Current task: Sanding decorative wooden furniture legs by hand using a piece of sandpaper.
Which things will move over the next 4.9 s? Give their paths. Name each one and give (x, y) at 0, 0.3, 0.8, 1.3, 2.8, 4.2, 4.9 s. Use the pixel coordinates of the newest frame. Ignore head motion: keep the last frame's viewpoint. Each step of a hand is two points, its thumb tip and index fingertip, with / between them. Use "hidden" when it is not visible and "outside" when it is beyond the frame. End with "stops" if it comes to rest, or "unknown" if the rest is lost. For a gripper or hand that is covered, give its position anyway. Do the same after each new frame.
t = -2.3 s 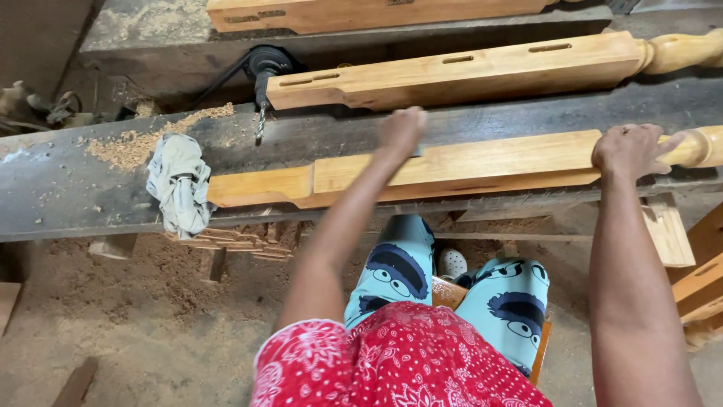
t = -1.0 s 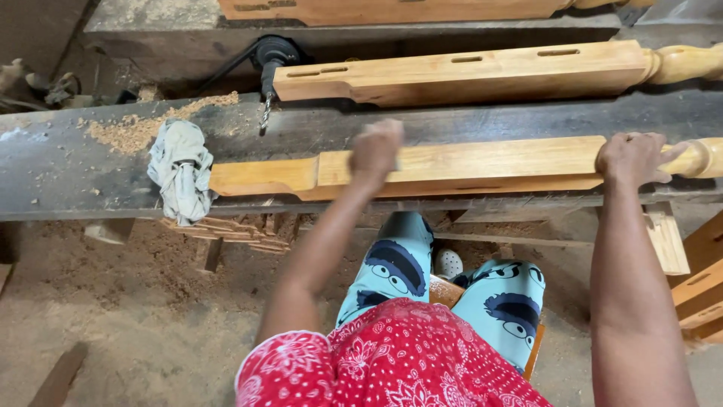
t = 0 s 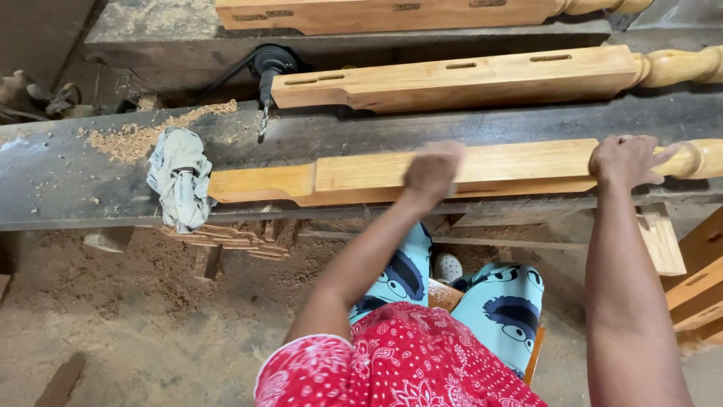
small piece of sandpaper: (445, 184) (326, 176) (435, 156) (393, 144) (341, 152) (372, 149) (401, 147)
left hand: (451, 143)/(445, 164) (319, 140)/(320, 154) (466, 122)/(463, 138) (399, 105)/(395, 122) (336, 121)/(338, 137) (370, 116)/(372, 132) (401, 113)/(402, 128)
right hand: (614, 140)/(621, 145) (617, 141)/(623, 146) (619, 138)/(621, 146) (622, 136)/(628, 142) (617, 137)/(617, 142) (626, 139)/(628, 147) (628, 138)/(632, 143)

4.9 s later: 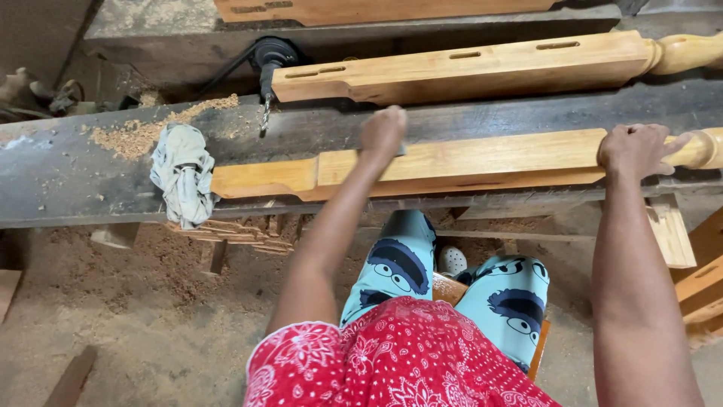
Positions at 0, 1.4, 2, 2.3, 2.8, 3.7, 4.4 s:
small piece of sandpaper: (395, 149) (343, 159) (354, 158) (439, 147) (583, 144) (406, 154) (593, 140)
turned wooden furniture leg: (488, 162) (498, 166) (497, 166) (495, 164) (476, 170) (479, 160) (472, 167)
left hand: (394, 115)/(396, 130) (339, 126)/(339, 144) (352, 125)/(350, 143) (442, 112)/(441, 129) (593, 106)/(590, 116) (418, 116)/(408, 139) (615, 105)/(600, 109)
right hand: (622, 132)/(626, 137) (439, 175)/(451, 141) (609, 140)/(620, 122) (652, 132)/(650, 123) (649, 137)/(640, 133) (649, 131)/(641, 127) (652, 141)/(647, 132)

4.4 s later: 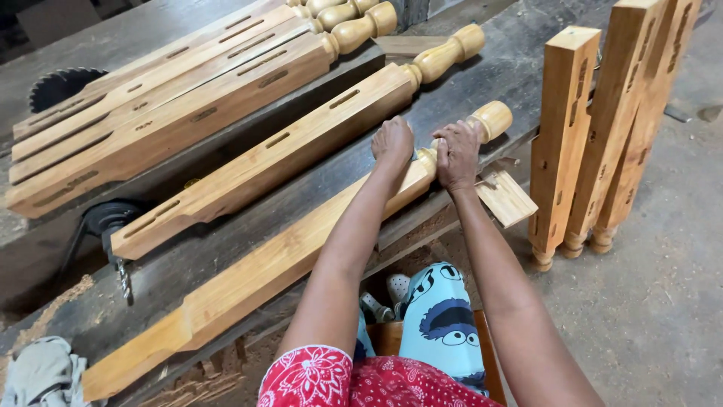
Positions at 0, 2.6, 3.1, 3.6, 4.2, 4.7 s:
small piece of sandpaper: (410, 155) (297, 223) (406, 156) (416, 165) (428, 179) (395, 194)
turned wooden furniture leg: (330, 226) (340, 214) (365, 211) (345, 208) (355, 193) (344, 199)
left hand: (406, 124)/(400, 130) (312, 177)/(304, 194) (413, 120)/(401, 132) (363, 177)/(354, 191) (457, 147)/(442, 152) (421, 164)/(405, 171)

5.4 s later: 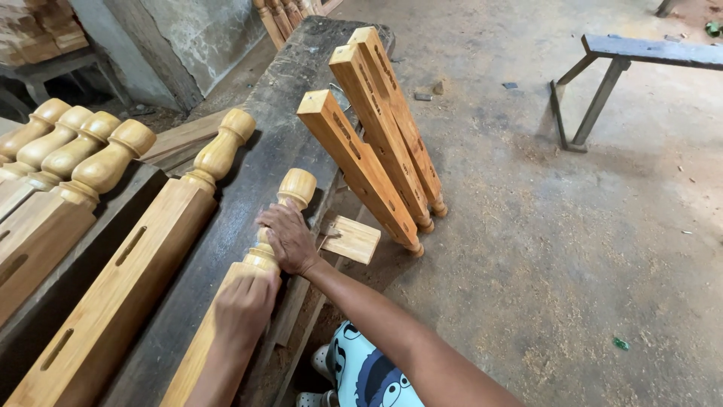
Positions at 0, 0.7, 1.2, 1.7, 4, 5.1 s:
small piece of sandpaper: (260, 317) (256, 327) hidden hidden hidden outside
turned wooden furniture leg: (199, 364) (198, 375) (203, 368) (210, 361) (208, 380) (230, 280)
left hand: (273, 276)/(262, 292) (257, 280)/(248, 296) unknown
right hand: (268, 231)/(259, 218) (275, 227)/(265, 215) (234, 230)/(239, 223) (226, 254)/(220, 240) outside/(189, 406) (162, 329)/(201, 313)

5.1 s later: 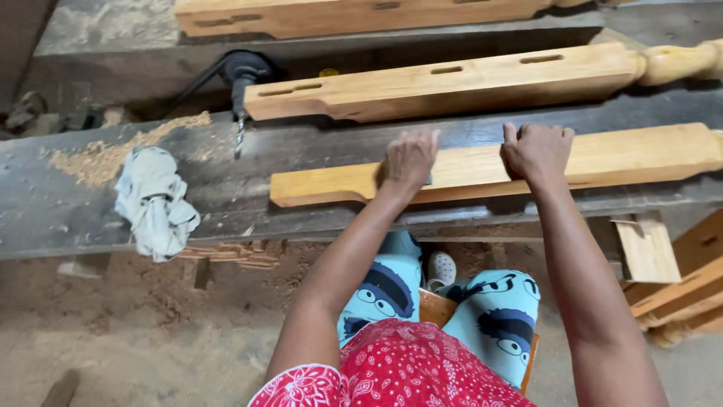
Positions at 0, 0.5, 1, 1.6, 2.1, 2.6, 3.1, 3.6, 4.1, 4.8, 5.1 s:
small piece of sandpaper: (424, 177) (352, 169) (359, 172) (371, 162) (343, 166) (313, 164) (326, 163) (373, 156) (294, 163) (309, 162) (307, 169)
turned wooden furniture leg: (571, 159) (583, 163) (596, 161) (596, 161) (592, 164) (595, 161) stops
left hand: (432, 134)/(425, 149) (345, 124)/(343, 146) (362, 129)/(357, 151) (377, 122)/(371, 140) (343, 115)/(353, 145) (314, 111)/(324, 141) (327, 116)/(336, 143) (376, 107)/(382, 133) (291, 128)/(294, 129) (310, 118)/(321, 137) (304, 119)/(317, 143)
right hand: (502, 126)/(516, 148) (403, 186)/(399, 159) (425, 189)/(432, 135) (424, 175)/(431, 137) (442, 131)/(447, 136) stops

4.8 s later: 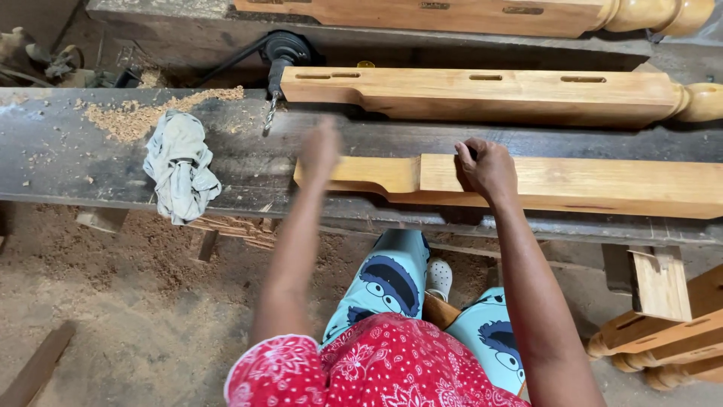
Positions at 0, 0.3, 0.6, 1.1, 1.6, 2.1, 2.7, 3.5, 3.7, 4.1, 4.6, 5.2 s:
small piece of sandpaper: (323, 162) (321, 168) (367, 169) (309, 167) (338, 170) (373, 167) (334, 162) (352, 154) (379, 148) (286, 153) (372, 166) (376, 168)
left hand: (329, 120)/(337, 139) (324, 120)/(333, 144) (394, 130)/(394, 147) (315, 126)/(323, 142) (346, 127)/(353, 149) (393, 130)/(396, 153) (339, 116)/(346, 136) (361, 111)/(366, 136) (405, 123)/(408, 135) (306, 115)/(316, 134) (386, 119)/(387, 141) (408, 134)/(408, 136)

